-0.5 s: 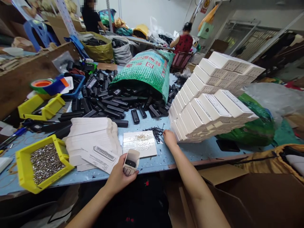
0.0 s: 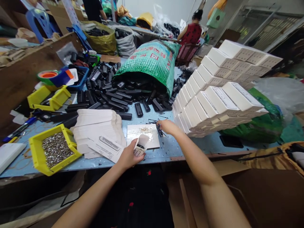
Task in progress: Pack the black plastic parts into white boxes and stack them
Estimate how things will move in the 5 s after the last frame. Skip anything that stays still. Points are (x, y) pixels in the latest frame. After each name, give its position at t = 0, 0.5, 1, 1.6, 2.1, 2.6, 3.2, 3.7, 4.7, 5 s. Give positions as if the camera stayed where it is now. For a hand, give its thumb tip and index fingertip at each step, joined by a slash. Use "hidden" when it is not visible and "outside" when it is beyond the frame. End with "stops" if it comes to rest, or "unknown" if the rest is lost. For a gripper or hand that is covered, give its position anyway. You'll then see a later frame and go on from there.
white cardboard box: (141, 146) (142, 144) (135, 151) hidden hidden hidden hidden hidden hidden hidden
white cardboard box: (107, 147) (107, 147) (107, 147) (107, 147) (107, 147) (107, 147) (107, 147) (107, 147) (117, 154) (121, 158)
black plastic part: (139, 110) (139, 110) (139, 110) (139, 110) (137, 109) (142, 143) (143, 141) (155, 141) (146, 139) (146, 139)
left hand: (143, 154)/(139, 139) (143, 152)/(140, 138) (140, 144)/(131, 132) (66, 142)/(59, 139) (63, 149)/(65, 152) (123, 145)/(124, 144) (129, 147)/(122, 150) (122, 153)/(124, 141) (120, 166)/(119, 145) (130, 162)/(125, 138)
right hand: (158, 128)/(156, 127) (143, 141)/(140, 135) (132, 162)/(140, 136) (266, 84)/(275, 82) (134, 112)/(138, 106) (145, 135)/(145, 135) (154, 131)/(152, 133) (152, 135)/(153, 137) (123, 160)/(127, 160) (127, 148)/(122, 142)

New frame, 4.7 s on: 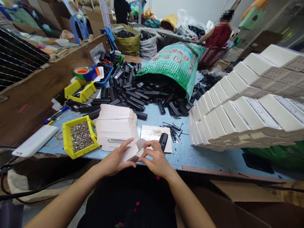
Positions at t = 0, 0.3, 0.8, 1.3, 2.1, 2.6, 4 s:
white cardboard box: (133, 151) (136, 156) (135, 160) (124, 145) (146, 147) (138, 147) (150, 140)
black plastic part: (163, 142) (163, 142) (163, 142) (163, 145) (172, 139) (140, 145) hidden
left hand: (135, 164)/(135, 143) (145, 162)/(142, 138) (144, 160)/(141, 132) (116, 139)/(118, 133) (139, 148)/(136, 143) (142, 153)/(136, 140) (152, 133)/(147, 124)
right hand: (139, 159)/(142, 160) (144, 149)/(139, 141) (143, 149)/(139, 144) (162, 153)/(160, 146) (165, 146)/(172, 141) (178, 118)/(176, 119) (153, 158)/(164, 131)

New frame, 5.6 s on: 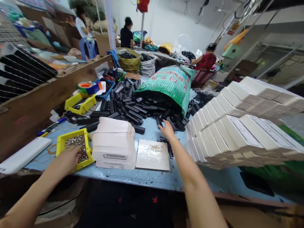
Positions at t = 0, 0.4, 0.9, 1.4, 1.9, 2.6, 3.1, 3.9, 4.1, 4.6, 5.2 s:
white cardboard box: (113, 157) (113, 157) (113, 157) (113, 157) (113, 157) (113, 157) (113, 157) (113, 157) (116, 159) (129, 172) (132, 173)
black plastic part: (160, 122) (158, 141) (153, 154) (152, 156) (153, 155) (154, 158) (155, 159) (163, 153) (160, 156) stops
left hand: (81, 151)/(83, 149) (77, 148)/(79, 150) (138, 158)/(133, 155) (141, 163)/(132, 165) (140, 163)/(136, 157) (141, 164)/(135, 160) (142, 164)/(132, 163) (113, 164)/(117, 155) (112, 166)/(115, 161) (132, 185)/(134, 160) (142, 177)/(135, 147)
right hand: (159, 128)/(160, 124) (167, 138)/(165, 138) (164, 147)/(162, 146) (165, 149)/(162, 149) (162, 148)/(161, 147) (164, 149)/(163, 149) (166, 150)/(164, 151) (162, 145)/(167, 142) (163, 148)/(167, 143) (134, 175)/(136, 174) (141, 169)/(138, 162)

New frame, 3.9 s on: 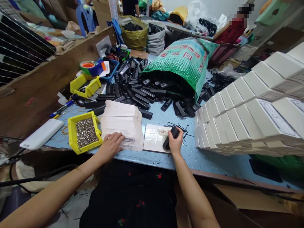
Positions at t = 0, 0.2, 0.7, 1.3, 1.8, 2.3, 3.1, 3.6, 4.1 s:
white cardboard box: (124, 141) (124, 142) (138, 156) (141, 157) (145, 156) (134, 160) (147, 146) (148, 144) (149, 143)
black plastic part: (171, 138) (167, 140) (169, 140) (169, 140) (169, 140) (168, 140) (143, 147) (146, 144) (148, 145)
left hand: (121, 146)/(125, 138) (121, 147)/(123, 143) (141, 166)/(141, 143) (150, 159)/(143, 131) (150, 159)/(145, 132) (138, 147)/(134, 132) (147, 153)/(143, 138) (147, 151)/(146, 139) (150, 151)/(146, 136)
right hand: (170, 131)/(176, 128) (171, 133)/(176, 129) (143, 157)/(144, 156) (150, 153)/(146, 145) (149, 152)/(143, 141) (166, 148)/(157, 142) (170, 119)/(168, 121) (150, 144)/(151, 141) (155, 137)/(152, 134)

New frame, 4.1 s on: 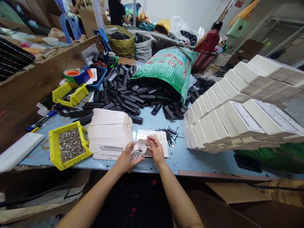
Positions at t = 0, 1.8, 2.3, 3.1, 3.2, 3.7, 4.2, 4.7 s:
white cardboard box: hidden (111, 152) (111, 152) (111, 152) (113, 155) (111, 172) (123, 174) (116, 177)
black plastic part: hidden (166, 121) (157, 146) (153, 147) (156, 142) (152, 145) stops
left hand: (142, 157)/(137, 142) (100, 150)/(100, 148) (139, 154)/(136, 150) (114, 157)/(118, 147) (111, 156)/(117, 149) (128, 174)/(132, 157) (136, 171)/(134, 146) (122, 152)/(119, 140)
right hand: (146, 143)/(143, 140) (166, 126)/(166, 121) (160, 142)/(161, 139) (148, 144)/(151, 144) (153, 136)/(154, 134) (125, 162)/(126, 158) (137, 156)/(132, 147) (154, 150)/(144, 147)

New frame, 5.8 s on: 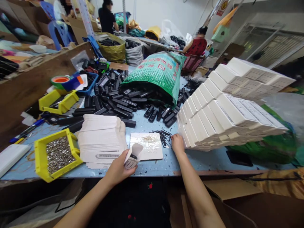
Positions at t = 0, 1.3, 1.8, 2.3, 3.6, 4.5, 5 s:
white cardboard box: (133, 156) (181, 155) hidden hidden hidden hidden hidden
white cardboard box: (105, 157) (105, 157) (105, 157) (105, 157) (105, 157) (117, 169) (123, 163)
black plastic part: hidden hidden hidden (161, 113) (156, 154) (150, 145) (150, 145)
right hand: (172, 136)/(170, 136) (166, 163)/(176, 140) outside (155, 114)/(158, 110) (148, 150)/(150, 151) (126, 160)/(124, 151) (132, 162)/(132, 162)

